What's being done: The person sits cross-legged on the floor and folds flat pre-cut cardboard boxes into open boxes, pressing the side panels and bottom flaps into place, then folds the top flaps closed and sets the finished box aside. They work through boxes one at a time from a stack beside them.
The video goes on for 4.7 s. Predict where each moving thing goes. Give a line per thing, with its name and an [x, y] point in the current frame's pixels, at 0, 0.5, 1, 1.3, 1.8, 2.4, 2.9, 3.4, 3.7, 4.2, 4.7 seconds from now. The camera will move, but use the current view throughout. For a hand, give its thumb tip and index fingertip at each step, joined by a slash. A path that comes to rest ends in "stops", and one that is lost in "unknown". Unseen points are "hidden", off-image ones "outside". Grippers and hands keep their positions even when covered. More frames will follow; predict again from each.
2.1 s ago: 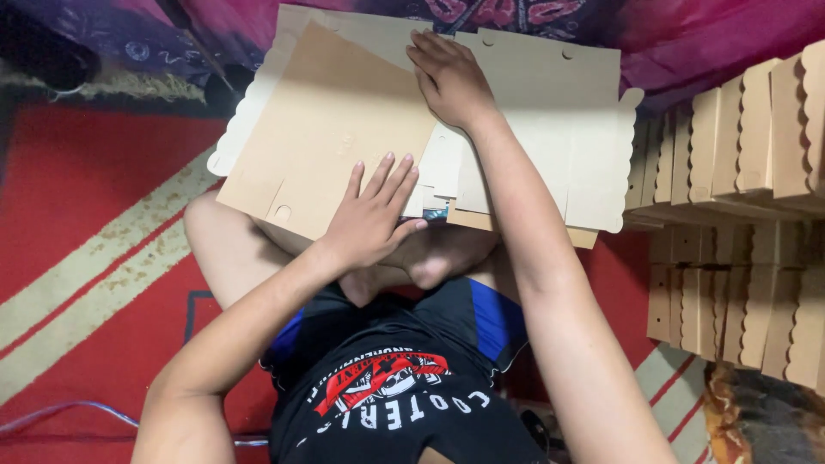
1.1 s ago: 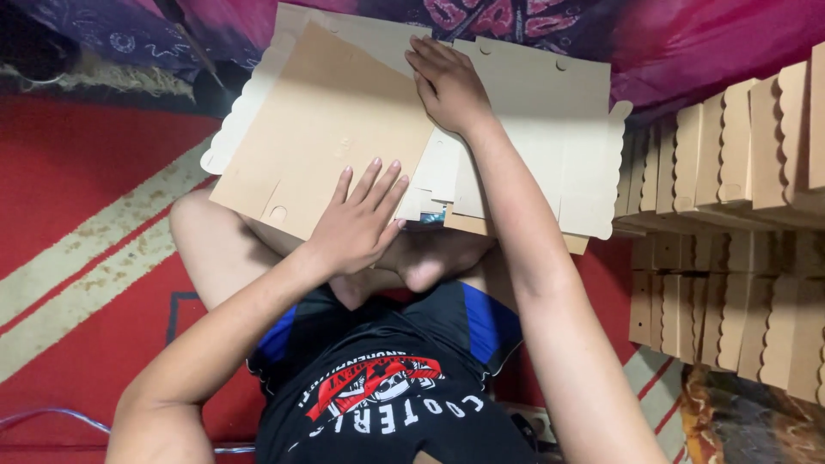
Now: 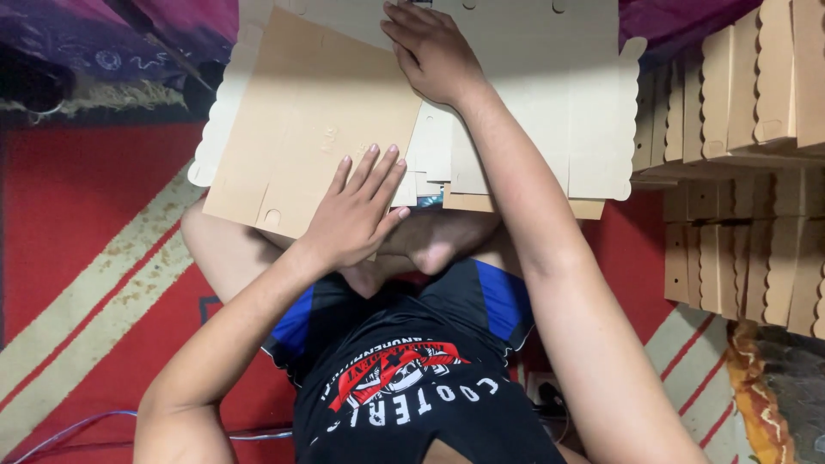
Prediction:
brown and white cardboard box blank: [317, 133] [304, 131] [307, 153] [303, 122] [299, 124] [308, 122] [305, 131] [310, 121] [306, 129] [302, 122] [304, 132]
left hand: [404, 212]/[400, 160] [414, 145]/[410, 98] [400, 224]/[389, 168] [404, 184]/[394, 133] [411, 185]/[398, 131] [416, 141]/[409, 97] [408, 237]/[391, 172] [415, 149]/[408, 105] [398, 185]/[398, 143] [400, 155]/[403, 114] [390, 228]/[383, 175]
right hand: [399, 46]/[385, 24] [399, 47]/[385, 24] [398, 49]/[385, 27] [403, 47]/[387, 22] [402, 44]/[388, 20] [409, 40]/[395, 21] [406, 40]/[392, 22] [415, 38]/[400, 17] [409, 45]/[394, 26] [406, 41]/[390, 22] [405, 48]/[390, 31]

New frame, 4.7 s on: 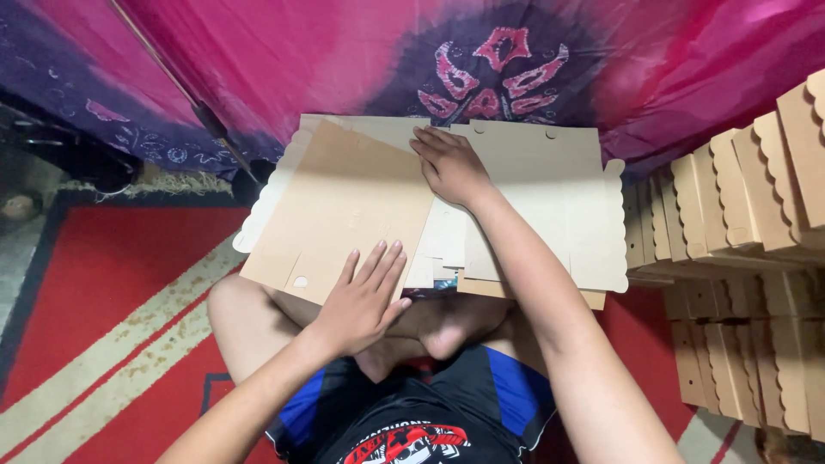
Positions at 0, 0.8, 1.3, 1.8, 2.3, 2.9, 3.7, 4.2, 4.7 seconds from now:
brown and white cardboard box blank: [340, 219] [335, 214] [337, 213] [338, 215] [345, 212] [341, 220] [354, 224] [361, 223] [404, 232]
left hand: [409, 300]/[404, 255] [419, 284]/[408, 241] [405, 246]/[402, 212] [402, 282]/[393, 240] [367, 279]/[354, 239] [388, 203]/[374, 168] [302, 208]/[279, 171] [297, 178]/[307, 169] [418, 218]/[414, 194]

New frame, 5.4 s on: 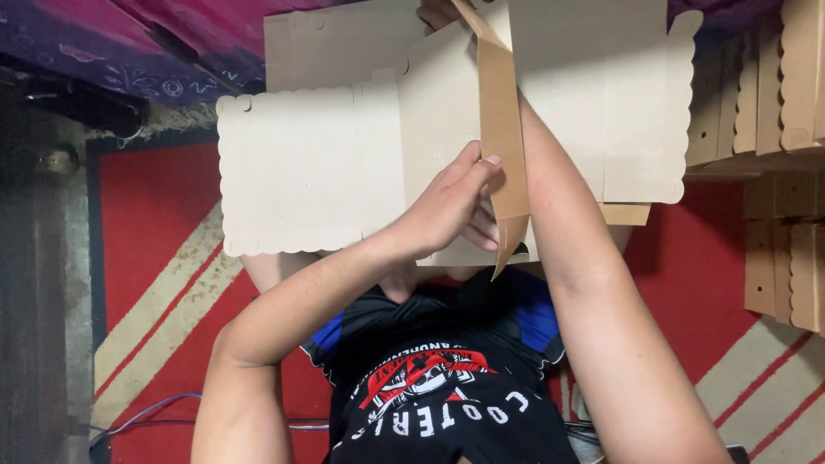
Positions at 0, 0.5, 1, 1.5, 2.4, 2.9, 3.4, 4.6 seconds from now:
brown and white cardboard box blank: [393, 170] [394, 171] [381, 181] [363, 187] [355, 208] [354, 216] [354, 206] [333, 203]
left hand: [497, 154]/[500, 175] [499, 209]/[510, 189] [458, 198]/[480, 180] [441, 206]/[466, 183] [452, 220]/[474, 203] [477, 236]/[485, 237] [421, 215]/[448, 198] [457, 188]/[450, 198]
right hand: [426, 37]/[416, 22] [423, 20]/[421, 8] [430, 24]/[418, 12] [433, 24]/[424, 11] [428, 25]/[419, 13] [433, 57]/[428, 29] [433, 70]/[424, 38] [482, 19]/[461, 4]

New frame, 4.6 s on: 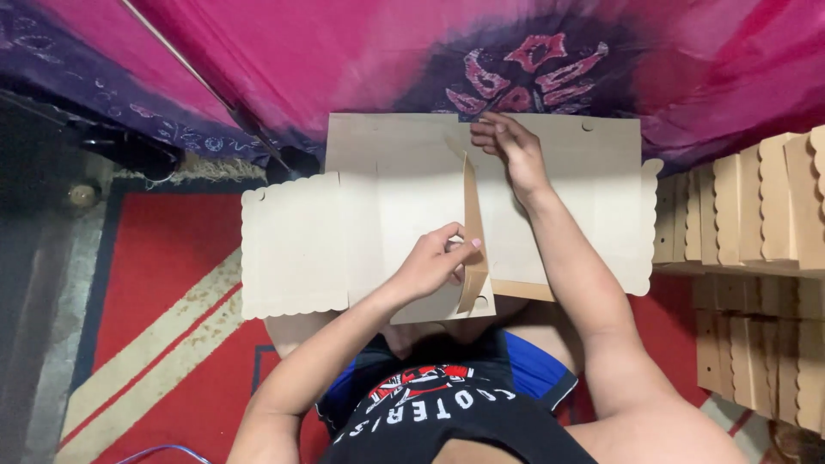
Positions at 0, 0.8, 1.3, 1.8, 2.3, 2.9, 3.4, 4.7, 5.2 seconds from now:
brown and white cardboard box blank: [374, 245] [366, 238] [368, 221] [371, 226] [377, 219] [374, 209] [378, 211] [381, 237] [376, 239]
left hand: [477, 243]/[468, 251] [481, 264]/[469, 256] [463, 270]/[465, 263] [455, 260]/[465, 264] [468, 280]/[464, 283] [461, 261]/[456, 281] [449, 253]/[443, 217] [455, 187]/[442, 196] [429, 131]/[427, 129]
right hand: [500, 126]/[485, 114] [444, 164]/[430, 134] [471, 148]/[451, 123] [444, 156]/[441, 144] [477, 127]/[476, 124] [462, 137]/[469, 103] [440, 162]/[442, 121] [451, 171]/[448, 124] [449, 154]/[442, 128]

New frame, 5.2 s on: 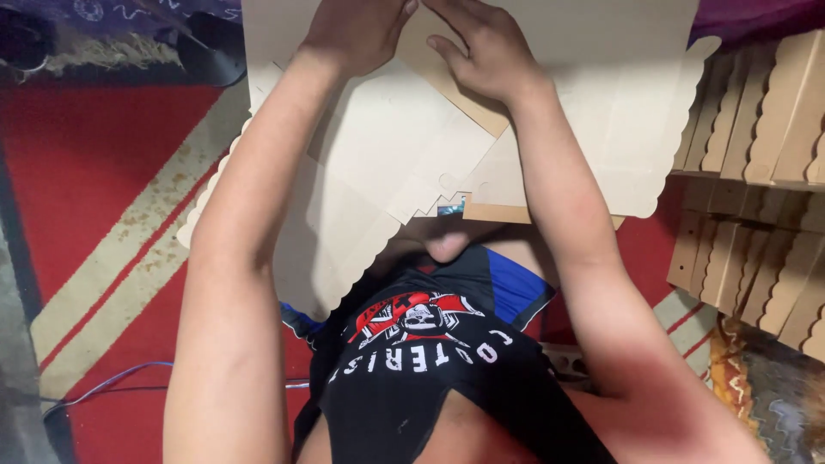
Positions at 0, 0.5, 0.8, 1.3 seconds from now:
left hand: [408, 8]/[406, 4] outside outside [409, 24]/[403, 10]
right hand: [437, 42]/[426, 2] [433, 22]/outside [432, 29]/[427, 6] [429, 53]/[424, 29]

